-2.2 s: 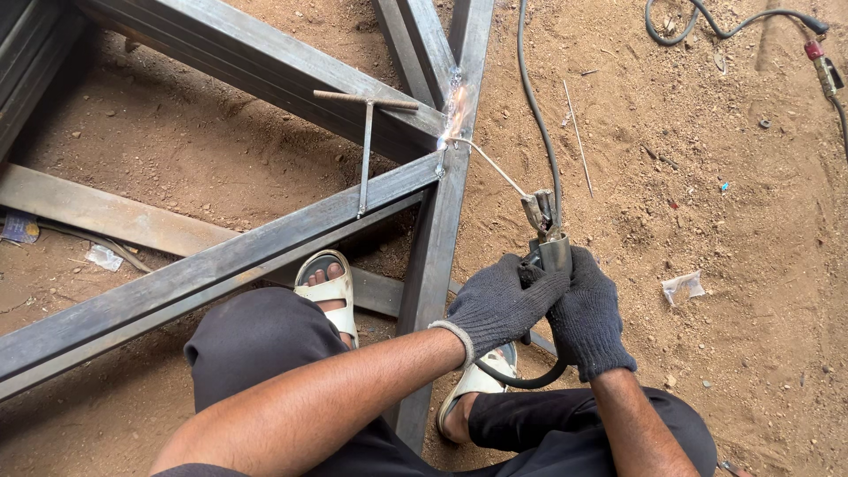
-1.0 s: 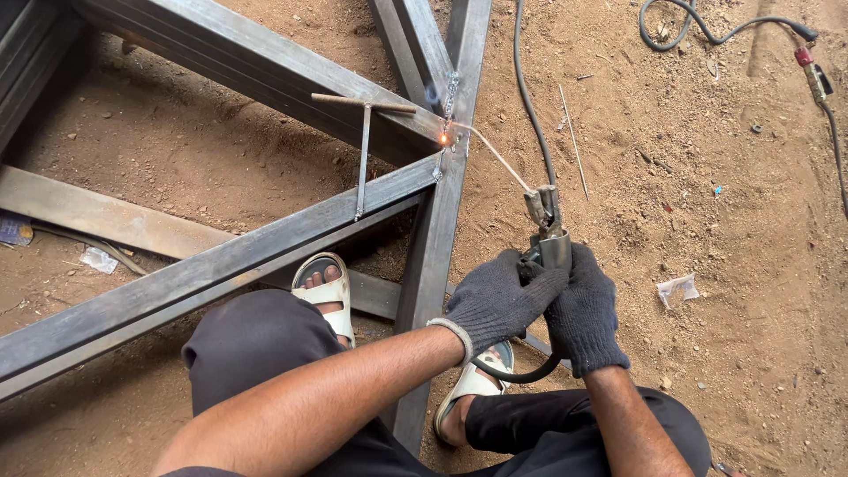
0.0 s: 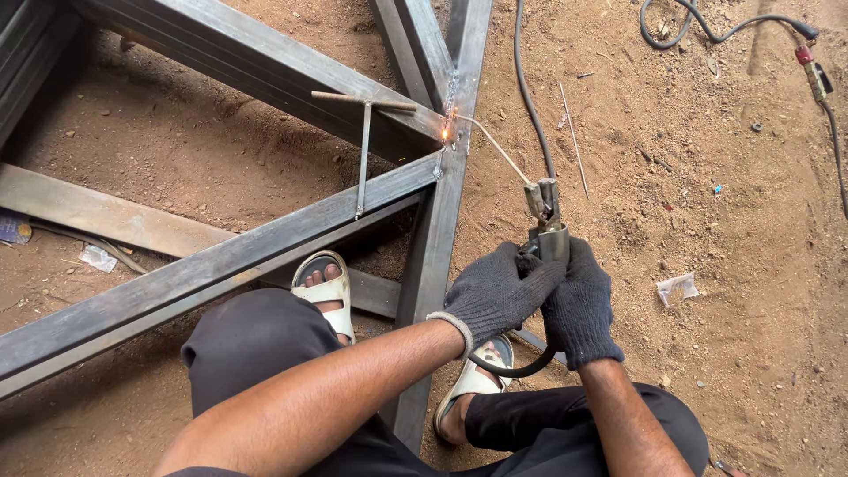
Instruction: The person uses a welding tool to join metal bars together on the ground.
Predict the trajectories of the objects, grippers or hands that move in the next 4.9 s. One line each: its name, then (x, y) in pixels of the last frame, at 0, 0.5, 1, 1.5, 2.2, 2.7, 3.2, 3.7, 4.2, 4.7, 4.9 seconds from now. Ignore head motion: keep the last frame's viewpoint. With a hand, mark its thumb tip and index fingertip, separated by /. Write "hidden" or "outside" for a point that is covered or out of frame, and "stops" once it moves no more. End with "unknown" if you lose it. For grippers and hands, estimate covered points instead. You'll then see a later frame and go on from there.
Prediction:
left hand: (569, 268)/(520, 281) (564, 264)/(518, 282) (564, 260)/(521, 279) (559, 260)/(517, 280) (557, 255)/(513, 270) (559, 260)/(517, 265) (554, 250)/(510, 267) (562, 260)/(516, 279) (565, 266)/(519, 279) stops

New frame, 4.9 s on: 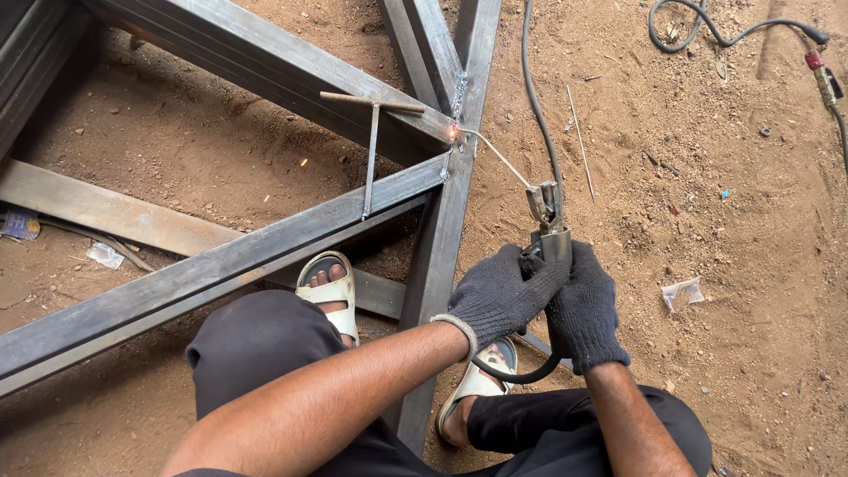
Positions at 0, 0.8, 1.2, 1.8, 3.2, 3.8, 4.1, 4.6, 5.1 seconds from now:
welding electrode holder with rod: (554, 238) (549, 237) (554, 241) (549, 237) (551, 233) (559, 256) (554, 251) stops
left hand: (574, 268)/(522, 278) (569, 271)/(521, 279) (574, 276)/(524, 282) (567, 270)/(521, 280) (569, 261)/(523, 274) (581, 298)/(532, 307) (576, 289)/(530, 303) stops

